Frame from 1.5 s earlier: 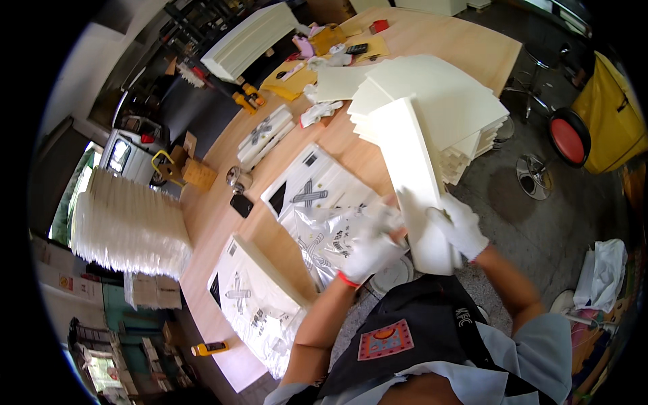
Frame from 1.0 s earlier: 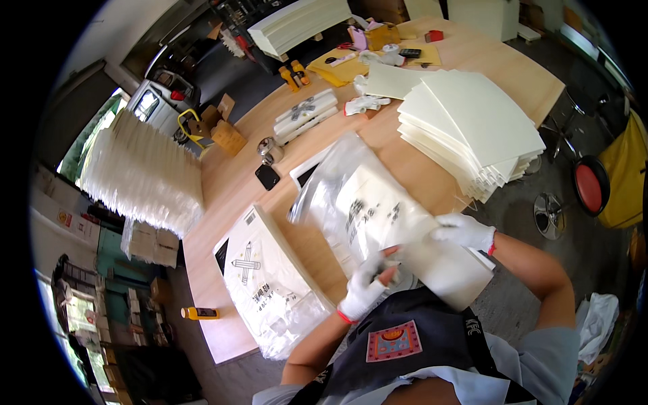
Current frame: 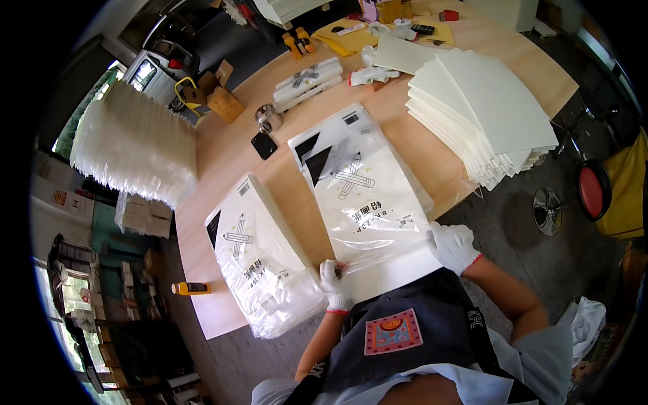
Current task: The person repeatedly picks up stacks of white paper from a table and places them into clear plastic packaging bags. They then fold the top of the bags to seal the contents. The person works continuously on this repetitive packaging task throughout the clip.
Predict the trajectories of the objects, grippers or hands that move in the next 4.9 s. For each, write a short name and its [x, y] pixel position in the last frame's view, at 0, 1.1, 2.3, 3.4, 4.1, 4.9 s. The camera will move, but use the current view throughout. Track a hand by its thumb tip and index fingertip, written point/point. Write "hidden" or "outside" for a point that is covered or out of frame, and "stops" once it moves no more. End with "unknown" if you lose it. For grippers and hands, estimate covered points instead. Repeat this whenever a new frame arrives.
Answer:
stack of white paper: [375, 223] [367, 206] [252, 246] stops
clear printed plastic bag: [364, 197] [372, 214] [253, 257] stops
stack of white paper: [494, 99] [494, 99] [494, 99] [494, 99] [494, 99] [456, 172]
clear printed plastic bag: [344, 152] [344, 152] [344, 152] [370, 180] [380, 168] [372, 160]
left hand: [349, 266]/[343, 270] [339, 307]/[337, 310] [259, 288]/[244, 275] [338, 160]/[338, 150] [394, 188]/[399, 179] [413, 174]/[421, 165]
right hand: [432, 236]/[440, 235] [418, 227]/[414, 229] [335, 296]/[336, 293] [389, 193]/[388, 200] [420, 190]/[418, 175] [504, 190]/[503, 180]

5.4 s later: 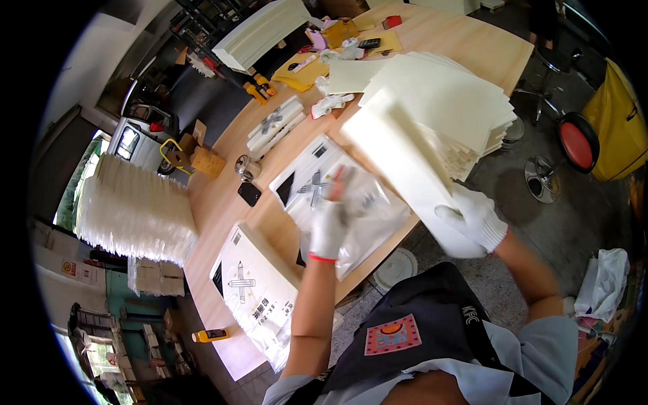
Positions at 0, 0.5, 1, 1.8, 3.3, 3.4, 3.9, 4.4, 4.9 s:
stack of white paper: [415, 170] [398, 230] [366, 221] [368, 249] [255, 283] stops
clear printed plastic bag: [349, 218] [314, 208] [314, 210] [367, 254] [259, 293] stops
clear printed plastic bag: hidden hidden hidden [335, 200] [335, 200] [335, 200] [335, 202] [339, 205] [363, 191]
left hand: [344, 188]/[346, 169] [367, 280]/[372, 267] [372, 234]/[374, 228] [370, 326]/[363, 329] [275, 326]/[264, 326] [311, 293]/[307, 288] [356, 226]/[358, 224] [316, 196]/[313, 188] [408, 220]/[412, 211]
right hand: [444, 208]/[441, 191] [405, 224]/[403, 227] [379, 251]/[370, 232] [448, 286]/[457, 282] [342, 314]/[342, 309] [361, 307]/[360, 304] [380, 256]/[379, 256] [382, 220]/[390, 226] [395, 215]/[393, 207]

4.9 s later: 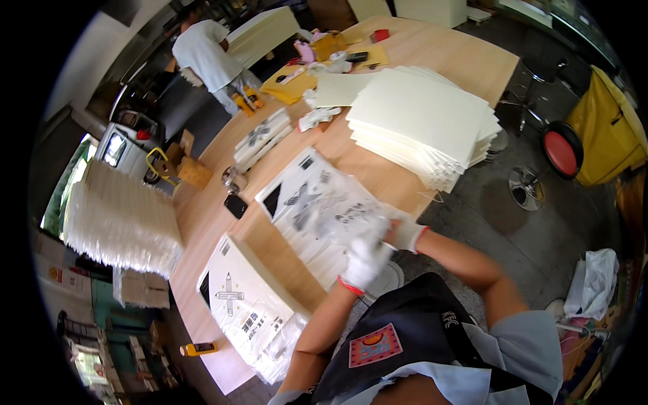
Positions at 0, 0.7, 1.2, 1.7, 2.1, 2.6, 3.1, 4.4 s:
stack of white paper: [420, 116] [409, 160] [404, 192] [377, 240] [333, 233] [339, 258] [330, 241] [237, 312]
clear printed plastic bag: [339, 213] [328, 204] [327, 216] [325, 224] [303, 234] [320, 246] [333, 248] [243, 322]
left hand: [385, 237]/[389, 228] [373, 192]/[378, 188] [379, 231]/[364, 201] [378, 280]/[380, 269] [364, 254]/[370, 242] [329, 307]/[327, 313] [347, 327]/[341, 326] [292, 317]/[284, 313]
right hand: [373, 233]/[370, 226] [423, 224]/[426, 201] [414, 216]/[416, 206] [384, 230]/[383, 231] [358, 266]/[347, 247] [394, 257]/[404, 255] [417, 261]/[424, 261] [347, 326]/[347, 324]

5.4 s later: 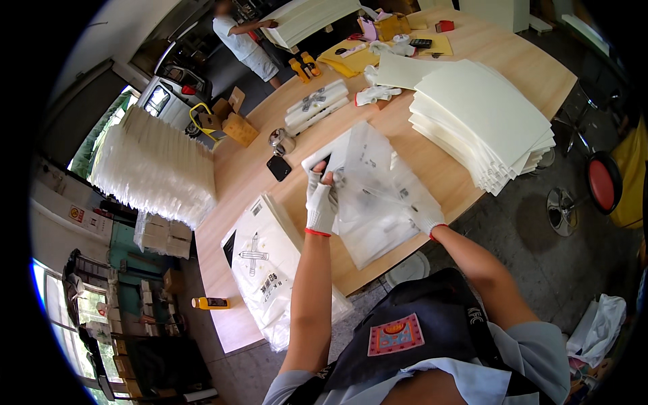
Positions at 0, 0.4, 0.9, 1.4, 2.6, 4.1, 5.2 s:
stack of white paper: [486, 111] [486, 111] [486, 111] [480, 146] [437, 225] [392, 243] [385, 241]
clear printed plastic bag: [370, 187] [378, 178] [374, 185] [387, 180] [387, 201] [393, 248] [390, 248]
left hand: [334, 175]/[332, 167] [397, 212]/[407, 202] [357, 194]/[362, 184] [446, 171]/[452, 167] [416, 278]/[422, 269] [382, 326]/[378, 329] [377, 325]/[368, 329]
right hand: [402, 208]/[409, 214] [367, 197]/[369, 186] [474, 194]/[472, 179] [473, 214]/[472, 195] [447, 212]/[438, 213] [460, 291]/[470, 293] [455, 274]/[466, 276]

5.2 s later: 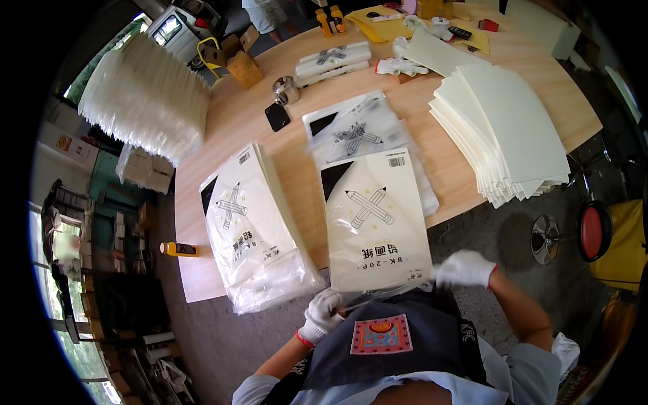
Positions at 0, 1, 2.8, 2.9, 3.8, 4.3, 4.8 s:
stack of white paper: [375, 223] [239, 219] stops
clear printed plastic bag: [377, 231] [245, 233] stops
clear printed plastic bag: [359, 142] [359, 142] [354, 147] [354, 142] [354, 138] [361, 144] [350, 164]
left hand: [346, 307]/[336, 310] [318, 298]/[318, 300] [336, 131]/[332, 129] [333, 125]/[329, 122] [369, 178]/[367, 169] [337, 152]/[340, 156] [334, 173]/[333, 172]
right hand: [435, 274]/[444, 278] [275, 228]/[286, 229] [408, 264]/[405, 261] [408, 263]/[405, 260] [399, 254]/[396, 251] [394, 233]/[387, 230] [358, 175]/[354, 174]

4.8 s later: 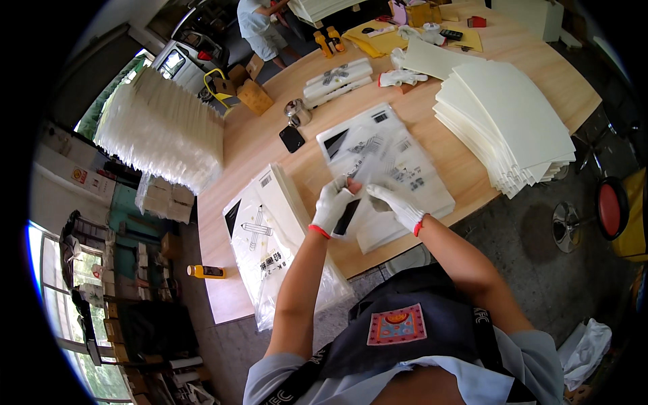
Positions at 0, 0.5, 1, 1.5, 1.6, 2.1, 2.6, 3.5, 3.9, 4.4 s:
clear printed plastic bag: [367, 172] [397, 201] [404, 202] [380, 176] [371, 148] [382, 168] [376, 205] [417, 162] [400, 166] [394, 167]
stack of white paper: [514, 114] [514, 114] [514, 114] [514, 114] [514, 114] [514, 114] [514, 114] [518, 115] [488, 176] [483, 178]
left hand: [354, 185]/[352, 184] [363, 208]/[358, 196] [350, 173]/[341, 165] [312, 138]/[316, 135] [301, 122]/[307, 120] [404, 202]/[401, 201] [408, 200]/[411, 188] [465, 193]/[472, 178] [444, 184]/[450, 179] [431, 192]/[432, 162]
right hand: [376, 184]/[372, 184] [449, 224]/[451, 231] [461, 243]/[462, 249] [442, 204]/[443, 211] [436, 175]/[436, 182] [417, 197]/[413, 198] [450, 215]/[449, 210] [519, 169]/[522, 157] [518, 207]/[522, 191] [493, 219]/[495, 205]

